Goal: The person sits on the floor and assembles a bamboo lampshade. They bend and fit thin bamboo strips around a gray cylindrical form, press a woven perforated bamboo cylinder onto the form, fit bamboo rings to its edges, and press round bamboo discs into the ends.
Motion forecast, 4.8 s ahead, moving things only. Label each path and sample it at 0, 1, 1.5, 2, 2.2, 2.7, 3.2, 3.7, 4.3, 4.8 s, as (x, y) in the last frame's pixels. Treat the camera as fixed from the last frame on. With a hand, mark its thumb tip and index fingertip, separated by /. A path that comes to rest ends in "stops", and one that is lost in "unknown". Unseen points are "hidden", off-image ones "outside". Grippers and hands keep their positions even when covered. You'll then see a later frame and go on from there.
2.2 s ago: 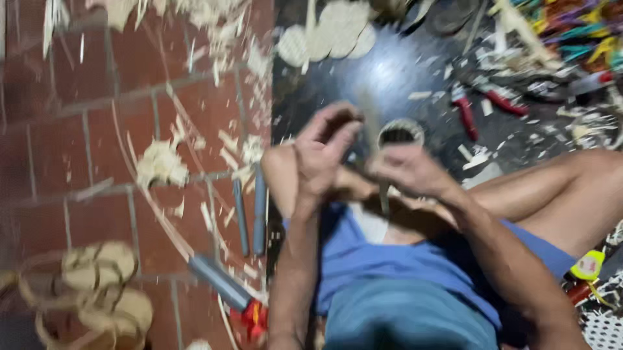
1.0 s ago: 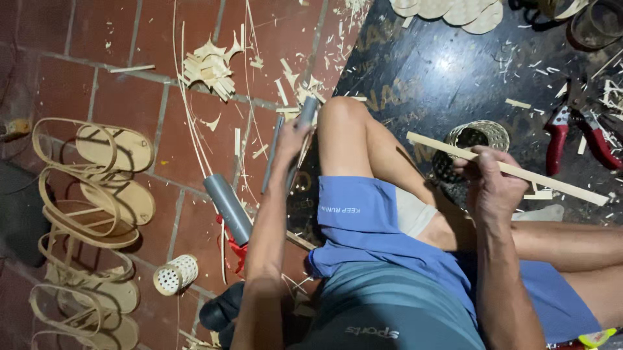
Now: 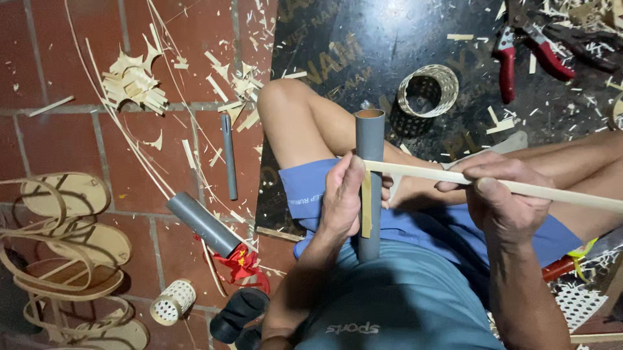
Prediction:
long flat bamboo strip: (496, 185) (467, 215) (464, 234) (466, 217) (472, 222) (440, 273) (451, 255) (487, 237) (487, 228) (482, 213)
gray pipe with bamboo tab: (369, 185) (351, 190) (350, 194) (350, 190) (357, 188) (361, 195) (359, 203) (373, 186) stops
left hand: (354, 159)/(378, 157) (330, 165)/(366, 168) (338, 170)/(364, 177) (328, 164)/(362, 168) (333, 171)/(373, 186) (343, 184)/(381, 193) (329, 200)/(382, 217) (342, 176)/(388, 173) (359, 173)/(390, 196) (358, 171)/(387, 187)
right hand: (485, 182)/(471, 180) (456, 205)/(451, 199) (439, 223)/(437, 217) (430, 203)/(426, 197) (451, 209)/(449, 204) (448, 269)/(434, 252) (533, 269)/(501, 240) (581, 294)/(566, 267) (581, 272)/(547, 252) (479, 212)/(477, 209)

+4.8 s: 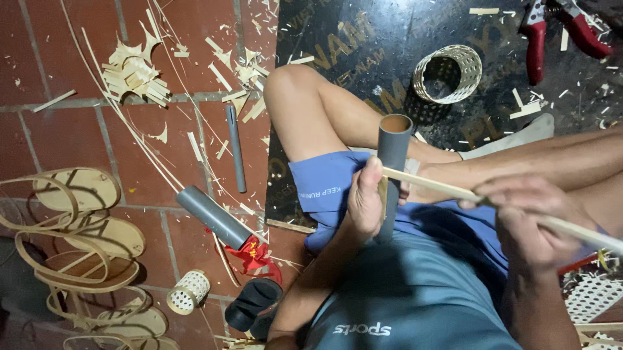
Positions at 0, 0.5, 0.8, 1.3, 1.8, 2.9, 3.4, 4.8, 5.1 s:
long flat bamboo strip: (506, 206) (502, 85) (443, 115) (416, 123) (460, 190) (419, 180) (410, 186) (306, 185) (309, 179)
gray pipe with bamboo tab: (389, 178) (240, 149) (256, 122) (261, 134) stops
knife with red-brown handle: (575, 258) (575, 258) (575, 258) (575, 258) (575, 258) (473, 263) (460, 266) (376, 226) (387, 219)
left hand: (370, 160)/(401, 176) (239, 118)/(232, 115) (246, 109)/(236, 104) (413, 120)/(431, 120) (463, 199)/(481, 195) (462, 225)/(470, 215) (451, 233)/(455, 224) (294, 191)/(268, 153) (313, 188)/(300, 166)
right hand: (504, 205)/(501, 201) (494, 87)/(484, 92) (446, 122)/(428, 119) (555, 181)/(545, 165) (606, 248)/outside (518, 270)/(451, 264) (477, 272)/(432, 253) (363, 195)/(334, 197) (386, 176)/(369, 201)

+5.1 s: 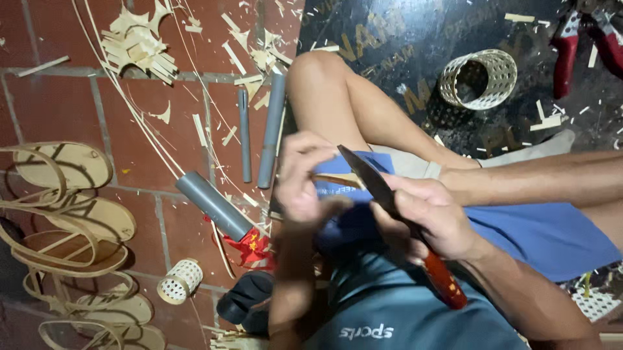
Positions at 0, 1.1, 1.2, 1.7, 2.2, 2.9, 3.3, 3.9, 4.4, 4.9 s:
long flat bamboo strip: (329, 179) (259, 191) (266, 182) (261, 182) (281, 85) (477, 32) (481, 75) (532, 192) (515, 163) (506, 195)
gray pipe with bamboo tab: (272, 131) (272, 131) (272, 131) (272, 131) (272, 131) (272, 107) (266, 117) (386, 186) (381, 184) (380, 179)
knife with red-brown handle: (404, 226) (461, 193) (467, 194) (554, 130) outside outside stops
split-off bamboo sliver: hidden (346, 166) (345, 166) (374, 102) (135, 7) stops
left hand: (334, 189)/(319, 165) (230, 199)/(255, 189) (258, 184)/(284, 187) (272, 189)/(296, 191) (294, 133)/(306, 128) (272, 90)/(260, 77) (239, 85)/(256, 78) (375, 167)/(389, 152) (358, 160)/(385, 155) (362, 160)/(386, 155)
right hand: (412, 183)/(388, 206) (447, 147)/(433, 158) (452, 142)/(439, 153) (522, 70)/(503, 89) outside (450, 25)/(440, 25) (489, 63)/(463, 71) (527, 183)/(517, 177) (457, 159)/(453, 155) (425, 174)/(424, 169)

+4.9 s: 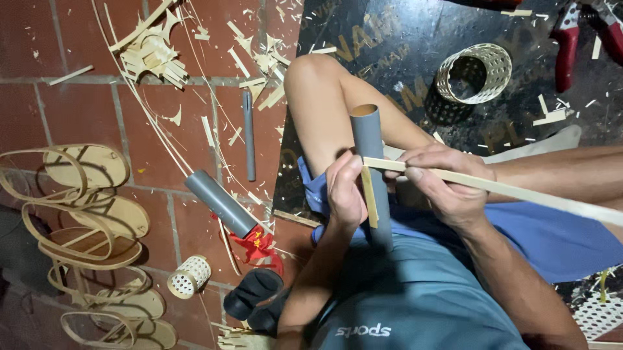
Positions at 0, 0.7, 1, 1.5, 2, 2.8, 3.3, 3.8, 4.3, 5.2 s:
long flat bamboo strip: (492, 187) (491, 187) (490, 186) (485, 183) (497, 206) (410, 127) (460, 164) (417, 163) (424, 135) (426, 96)
gray pipe with bamboo tab: (373, 175) (371, 180) (371, 183) (380, 175) (385, 170) (435, 228) (398, 158) (349, 183) (395, 151) (374, 143)
left hand: (354, 157)/(379, 151) (357, 158)/(375, 161) (355, 157)/(377, 163) (368, 174)/(382, 166) (378, 177)/(374, 154) (408, 233)/(427, 211) (386, 145)/(409, 131) (413, 198)/(420, 157) (415, 153)/(396, 132) (369, 152)/(380, 132)
right hand: (413, 167)/(411, 162) (405, 170)/(390, 170) (405, 174)/(392, 176) (425, 169)/(425, 165) (417, 172)/(415, 166) (397, 101)/(377, 106) (495, 178)/(490, 171) (435, 185)/(439, 169) (437, 145)/(456, 126) (413, 160)/(408, 132)

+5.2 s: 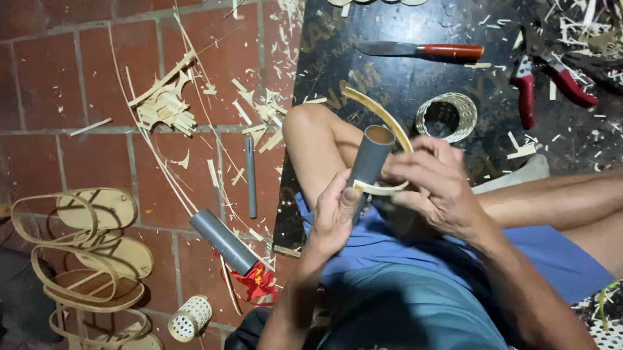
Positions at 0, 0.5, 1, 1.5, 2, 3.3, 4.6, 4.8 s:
long flat bamboo strip: (401, 139) (603, 151) (511, 168) (523, 191) (514, 196) (508, 194) (520, 212) (520, 217)
gray pipe with bamboo tab: (362, 180) (347, 193) (364, 185) (391, 184) (393, 193) (276, 198) (404, 192) (382, 202)
left hand: (355, 188)/(366, 170) (328, 185)/(358, 177) (391, 190)/(380, 174) (399, 199)/(403, 173) (394, 207)/(402, 178) (283, 206)/(287, 194) (384, 196)/(413, 193) (411, 218)/(402, 213)
right hand: (396, 194)/(388, 170) (585, 179)/(560, 193) (414, 194)/(411, 186) (431, 193)/(428, 184) (425, 203)/(425, 198) (553, 204)/(541, 178) (434, 214)/(435, 206) (420, 228)/(423, 220)

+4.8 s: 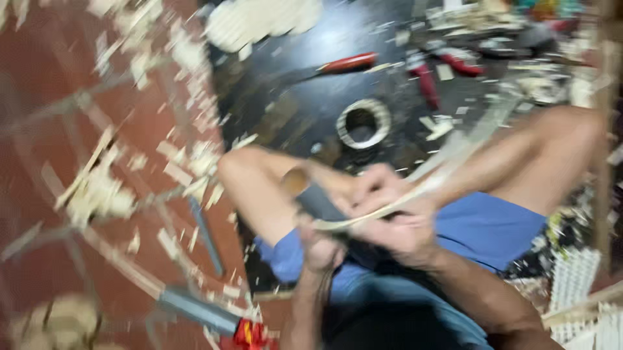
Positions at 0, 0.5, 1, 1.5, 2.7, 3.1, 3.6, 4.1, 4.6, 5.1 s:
long flat bamboo strip: (428, 185) (407, 178) (339, 152) (297, 212) (311, 194) (334, 217) (361, 237) (379, 214) (409, 210) (456, 211)
gray pipe with bamboo tab: (326, 209) (288, 219) (219, 213) hidden (223, 220) stops
knife with red-brown handle: (321, 69) (321, 69) (321, 69) (321, 69) (469, 194) (462, 246) (459, 271) (452, 244) (448, 240) (449, 233)
left hand: (352, 216)/(349, 212) (251, 211)/(300, 189) (189, 189)/(206, 171) (245, 165)/(239, 139) (364, 207)/(364, 183) (384, 249)/(390, 227) (401, 273)/(407, 255) (391, 219)/(391, 201) (392, 201)/(393, 185) (376, 177)/(374, 167)
right hand: (354, 225)/(354, 216) (348, 224)/(352, 224) (379, 199)/(381, 195) (343, 235)/(340, 220) (475, 209)/(433, 169) (468, 250)/(415, 225) (461, 277)/(423, 250) (468, 244)/(411, 214) (438, 230)/(400, 205) (420, 231)/(376, 194)

